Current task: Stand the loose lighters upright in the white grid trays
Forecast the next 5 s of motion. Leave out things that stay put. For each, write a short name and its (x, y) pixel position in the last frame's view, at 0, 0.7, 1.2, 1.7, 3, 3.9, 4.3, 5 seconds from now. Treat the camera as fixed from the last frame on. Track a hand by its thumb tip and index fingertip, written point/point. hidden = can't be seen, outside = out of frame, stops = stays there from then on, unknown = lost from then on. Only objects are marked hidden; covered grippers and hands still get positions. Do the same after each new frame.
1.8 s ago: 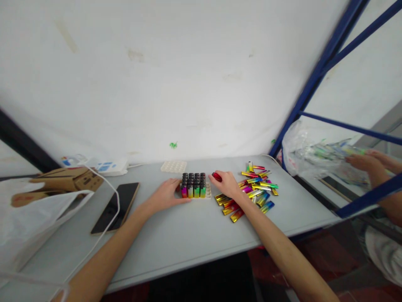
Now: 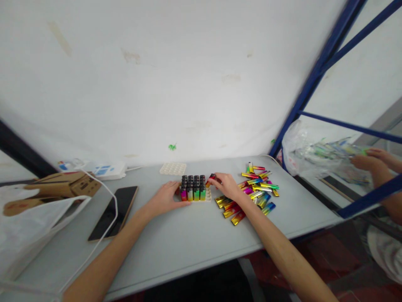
red and gold lighter: hidden hidden (243, 171) (223, 170) (222, 172) (211, 181) stops
right hand: (208, 180)/(213, 185) (221, 172)/(219, 171) (239, 170)/(238, 171) (222, 168)/(222, 167) (223, 166)/(216, 175) (207, 183)/(210, 183) (204, 185)/(212, 185) (237, 170)/(239, 170)

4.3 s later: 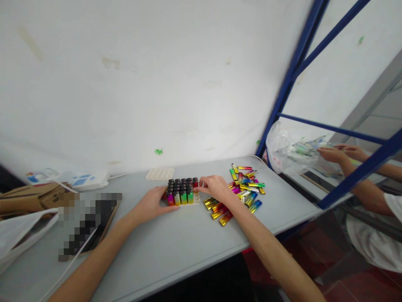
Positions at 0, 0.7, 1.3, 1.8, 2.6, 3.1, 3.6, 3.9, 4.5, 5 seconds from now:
silver and gold lighter: (235, 169) (235, 169) (210, 174) (194, 166) (201, 176) (200, 177) (197, 189) stops
right hand: (193, 189)/(200, 189) (226, 172)/(228, 172) (214, 174)/(217, 174) (204, 165)/(205, 166) (202, 173)/(209, 182) (200, 175)/(200, 179) (194, 191)/(203, 195) (195, 194)/(201, 195) (201, 181)/(205, 191) (206, 173)/(206, 187)

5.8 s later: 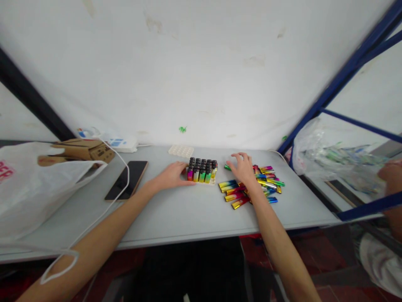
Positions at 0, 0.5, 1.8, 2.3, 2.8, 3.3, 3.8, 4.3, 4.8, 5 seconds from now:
green and gold lighter: (229, 169) (230, 168) (238, 157) (240, 156) (233, 164) (231, 163) (220, 172) (213, 174) stops
red and gold lighter: (251, 162) (251, 162) (251, 162) (251, 162) (251, 162) (251, 162) (251, 162) (251, 162) (240, 162) (237, 160)
right hand: (228, 161)/(231, 158) (228, 166)/(231, 163) (236, 154)/(233, 156) (238, 152)/(234, 158) (232, 156)/(233, 168) (229, 155)/(222, 161) (217, 169)/(221, 173) (213, 176)/(221, 179) (232, 162)/(239, 162) (231, 161)/(232, 159)

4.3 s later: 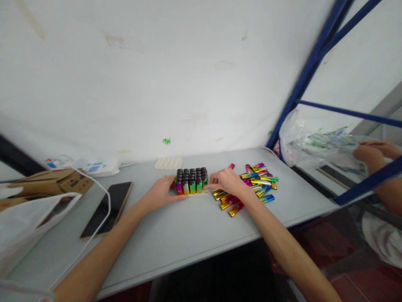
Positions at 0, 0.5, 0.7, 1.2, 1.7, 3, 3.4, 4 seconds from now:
white grid tray: (192, 189) (192, 189) (192, 189) (192, 189) (192, 189) (197, 182) (200, 170) (204, 156)
red and gold lighter: (231, 168) (229, 165) (226, 163) (224, 163) (225, 165) (210, 177) (212, 165) (214, 151)
left hand: (188, 195)/(179, 187) (187, 195)/(178, 187) (187, 195)/(180, 186) (188, 195)/(179, 187) (188, 195)/(179, 187) (193, 187)/(184, 179) unknown
right hand: (205, 183)/(214, 185) (224, 165)/(231, 164) (222, 164)/(224, 162) (216, 159)/(221, 170) (216, 161)/(223, 172) (223, 161)/(226, 175) (227, 158)/(227, 172) (245, 173)/(240, 171)

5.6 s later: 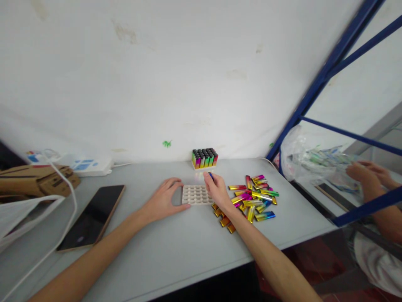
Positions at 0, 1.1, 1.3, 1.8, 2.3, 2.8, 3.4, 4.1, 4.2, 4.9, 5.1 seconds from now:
blue and gold lighter: hidden hidden hidden (222, 202) (218, 187) (209, 166) (212, 174) (191, 185) (191, 185) (185, 184) (185, 185)

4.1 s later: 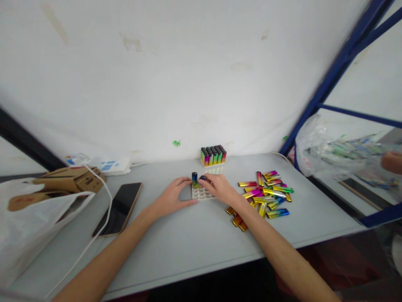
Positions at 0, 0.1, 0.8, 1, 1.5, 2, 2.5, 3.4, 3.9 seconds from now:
red and gold lighter: (247, 184) (247, 184) (247, 184) (246, 182) (244, 178) (215, 170) (205, 176) (213, 178) (214, 180)
right hand: (200, 180)/(204, 185) (198, 182)/(202, 184) (196, 185)/(204, 186) (223, 179)/(224, 179) (243, 179)/(244, 179) (213, 171)/(214, 170) (199, 178)/(204, 182) (206, 175)/(212, 184) (206, 178)/(213, 187)

